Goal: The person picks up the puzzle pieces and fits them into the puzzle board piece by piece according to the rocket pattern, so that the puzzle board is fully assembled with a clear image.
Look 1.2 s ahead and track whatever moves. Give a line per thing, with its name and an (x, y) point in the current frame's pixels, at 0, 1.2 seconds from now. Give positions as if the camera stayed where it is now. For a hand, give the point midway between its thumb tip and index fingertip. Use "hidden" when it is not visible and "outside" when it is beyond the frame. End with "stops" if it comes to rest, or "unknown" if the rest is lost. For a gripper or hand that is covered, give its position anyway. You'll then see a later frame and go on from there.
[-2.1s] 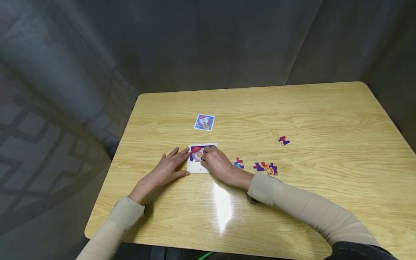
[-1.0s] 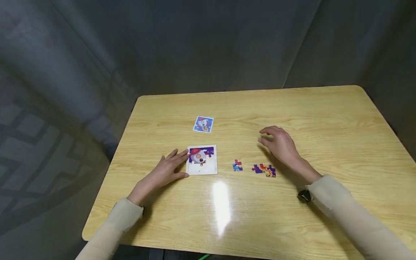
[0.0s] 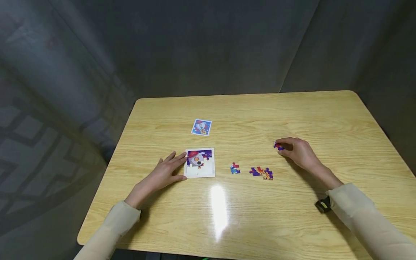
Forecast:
red and purple puzzle piece: (279, 146) (261, 146)
right hand: (282, 147) (265, 146)

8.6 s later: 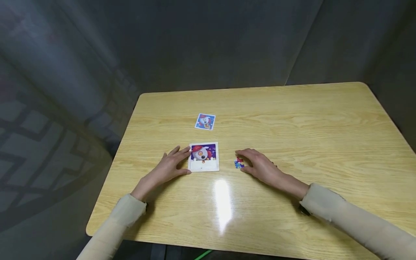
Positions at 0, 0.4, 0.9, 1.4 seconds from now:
blue and red puzzle piece: (239, 163) (238, 163) (238, 160) (223, 156)
right hand: (241, 162) (240, 162) (240, 158) (225, 156)

